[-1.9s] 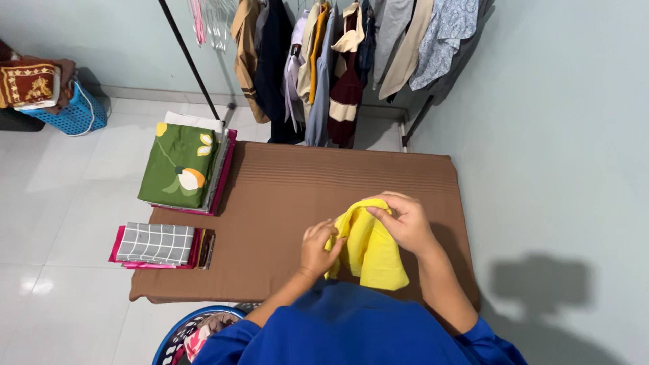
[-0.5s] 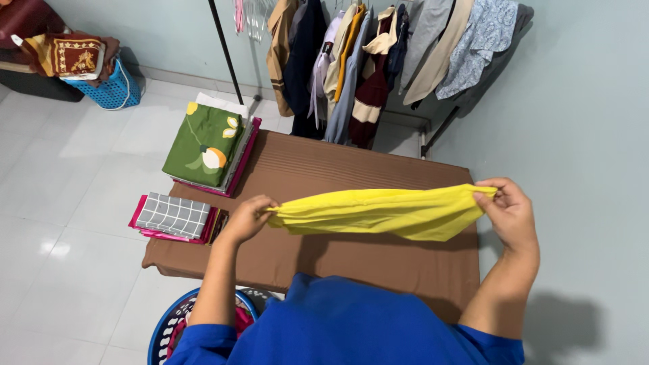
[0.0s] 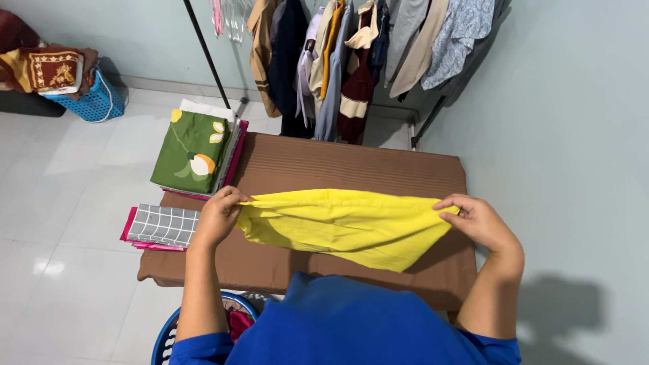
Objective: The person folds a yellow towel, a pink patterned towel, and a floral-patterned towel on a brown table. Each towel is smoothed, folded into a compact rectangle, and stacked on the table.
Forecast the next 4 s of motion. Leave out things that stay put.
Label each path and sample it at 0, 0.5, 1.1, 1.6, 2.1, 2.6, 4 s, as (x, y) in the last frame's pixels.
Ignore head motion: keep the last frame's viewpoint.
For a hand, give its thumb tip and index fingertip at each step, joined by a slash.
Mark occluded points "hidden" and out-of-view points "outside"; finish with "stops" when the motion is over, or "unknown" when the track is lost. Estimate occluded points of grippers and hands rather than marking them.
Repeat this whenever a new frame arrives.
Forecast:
yellow towel: (347, 225) (345, 218) (345, 229) (372, 206) (391, 207) (332, 259) (332, 252)
left hand: (242, 205)/(247, 200) (239, 203)/(247, 199) (241, 204)/(251, 199) (262, 209)/(269, 201) (288, 221)/(291, 217) (331, 238)/(336, 228) (334, 228)/(330, 222)
right hand: (441, 216)/(434, 209) (440, 227)/(420, 215) (443, 230)/(429, 225) (479, 190)/(471, 184) (493, 171)/(490, 166) (333, 245)/(327, 220) (345, 233)/(341, 225)

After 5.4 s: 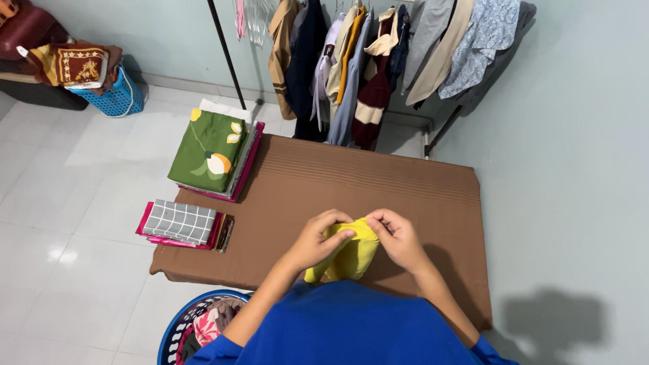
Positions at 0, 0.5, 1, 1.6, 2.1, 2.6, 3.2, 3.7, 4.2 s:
yellow towel: (350, 251) (354, 245) (352, 250) (350, 242) (347, 247) (347, 252) (349, 256) (360, 243) (393, 221)
left hand: (351, 233)/(349, 224) (349, 232)/(348, 228) (359, 233)/(355, 224) (346, 222)/(347, 218) (348, 221)/(348, 219) (352, 228)/(350, 221) (360, 238)/(346, 226) (350, 252)/(337, 246) (321, 233)/(320, 230)
right hand: (371, 222)/(365, 223) (378, 214)/(373, 214) (371, 219)/(367, 217) (380, 211)/(376, 206) (362, 219)/(361, 207) (363, 224)/(358, 213) (374, 232)/(374, 215) (397, 218)/(400, 208) (456, 195)/(473, 183)

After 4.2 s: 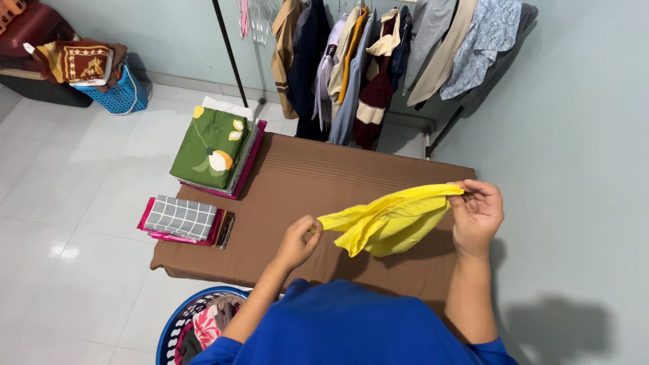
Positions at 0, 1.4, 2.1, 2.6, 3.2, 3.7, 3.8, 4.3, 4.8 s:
yellow towel: (390, 220) (387, 226) (384, 229) (383, 222) (383, 222) (381, 230) (377, 230) (383, 227) (367, 243)
left hand: (319, 233)/(317, 230) (326, 219)/(332, 223) (307, 217)/(310, 211) (299, 213)/(306, 214) (290, 205)/(301, 207) (304, 214)/(297, 210) (302, 216)/(295, 210) (296, 222)/(293, 221) (362, 238)/(361, 201)
right hand: (452, 194)/(468, 182) (442, 207)/(453, 195) (444, 204)/(454, 195) (467, 195)/(483, 187) (458, 199)/(473, 189) (456, 200)/(469, 190) (448, 202)/(459, 191) (434, 206)/(440, 192) (374, 224)/(373, 210)

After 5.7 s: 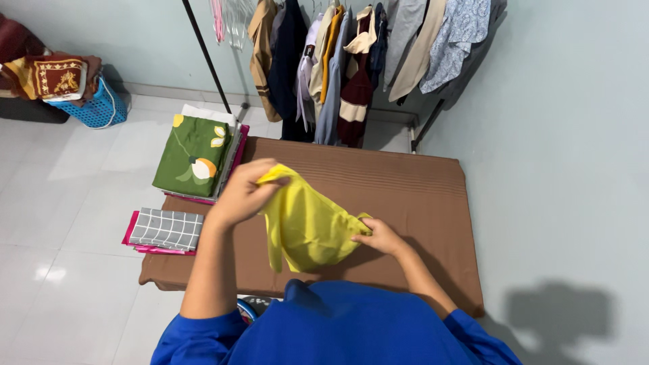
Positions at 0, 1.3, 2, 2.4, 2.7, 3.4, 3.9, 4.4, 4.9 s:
yellow towel: (307, 225) (318, 224) (343, 178) (350, 182) (347, 197) (346, 187) (341, 217) (345, 220) (340, 213)
left hand: (283, 181)/(284, 179) (217, 219)/(223, 210) (258, 153)/(262, 144) (263, 195)/(270, 194) (278, 237)/(278, 232) (294, 211)/(283, 214) (279, 246)/(270, 249) (311, 188)/(303, 188) (318, 196)/(311, 197)
right hand: (351, 238)/(356, 232) (435, 207)/(435, 203) (445, 164)/(445, 159) (432, 222)/(424, 221) (408, 257)/(404, 246) (390, 221)/(397, 224) (396, 267)/(399, 262) (399, 208)/(400, 201) (347, 202)/(348, 196)

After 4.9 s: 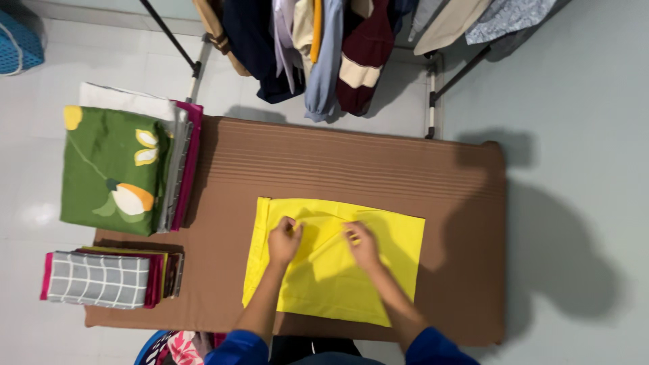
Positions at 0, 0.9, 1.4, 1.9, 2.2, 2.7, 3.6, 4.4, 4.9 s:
yellow towel: (333, 261) (336, 272) (343, 270) (337, 287) (335, 300) (330, 312) (333, 327) (340, 333) (340, 320)
left hand: (303, 226)/(293, 226) (288, 265)/(295, 252) (298, 275)/(304, 257) (299, 264)/(302, 257) (299, 287)/(299, 268) (288, 280)/(289, 277) (296, 281)/(297, 283) (303, 288)/(299, 285) (306, 306)/(297, 305)
right hand: (342, 232)/(343, 224) (313, 265)/(317, 252) (312, 260)/(307, 255) (296, 277)/(302, 261) (303, 277)/(306, 265) (305, 292)/(298, 276) (305, 287)/(304, 275) (310, 279)/(307, 270) (310, 271)/(303, 259)

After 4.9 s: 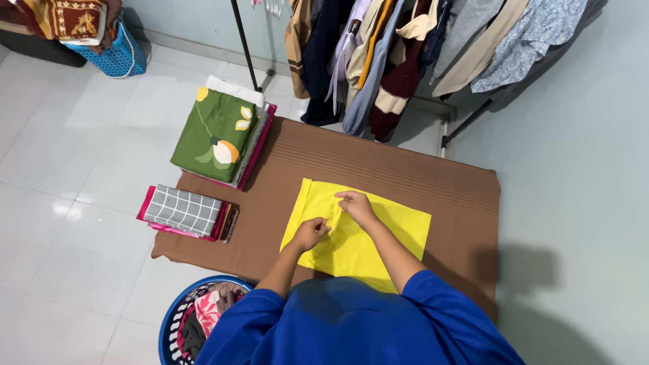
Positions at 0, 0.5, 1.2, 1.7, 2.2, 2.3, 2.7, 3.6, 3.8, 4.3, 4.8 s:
yellow towel: (356, 237) (354, 232) (349, 227) (350, 229) (354, 216) (358, 214) (361, 214) (362, 203) (361, 197) stops
left hand: (331, 226)/(324, 227) (337, 241)/(328, 235) (303, 247)/(298, 254) (293, 245)/(289, 247) (299, 193)/(299, 186) (309, 177)/(308, 166) (313, 168)/(312, 165) (308, 160)/(303, 159) (311, 163)/(309, 151) (332, 191)/(335, 179) (350, 232)/(354, 216)
right hand: (339, 200)/(334, 194) (342, 190)/(343, 186) (360, 177)/(348, 179) (317, 170)/(316, 171) (374, 205)/(371, 200) (409, 213)/(407, 208) (435, 199)/(437, 191) (434, 176)/(439, 174) (428, 175)/(434, 171) (395, 196)/(405, 183) (371, 222)/(385, 211)

